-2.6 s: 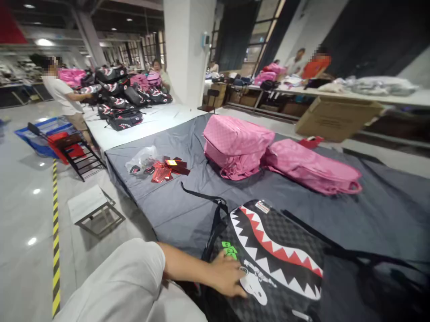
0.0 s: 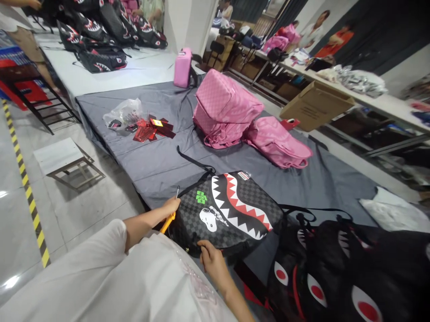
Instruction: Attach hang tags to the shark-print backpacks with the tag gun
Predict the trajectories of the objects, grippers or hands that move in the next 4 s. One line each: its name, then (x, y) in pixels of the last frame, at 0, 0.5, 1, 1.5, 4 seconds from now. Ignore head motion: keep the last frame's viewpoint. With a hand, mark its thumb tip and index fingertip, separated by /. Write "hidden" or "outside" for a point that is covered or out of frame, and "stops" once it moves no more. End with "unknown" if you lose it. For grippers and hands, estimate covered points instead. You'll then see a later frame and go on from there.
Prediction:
black checkered shark-print backpack: (223, 215) (226, 212) (232, 211) (233, 211) (221, 190)
orange tag gun: (169, 220) (168, 226) (168, 233) (165, 221) hidden
right hand: (205, 252)/(198, 251) (190, 235)/(185, 234) (190, 206)/(189, 209) (214, 184)/(218, 178) (231, 217)/(228, 222)

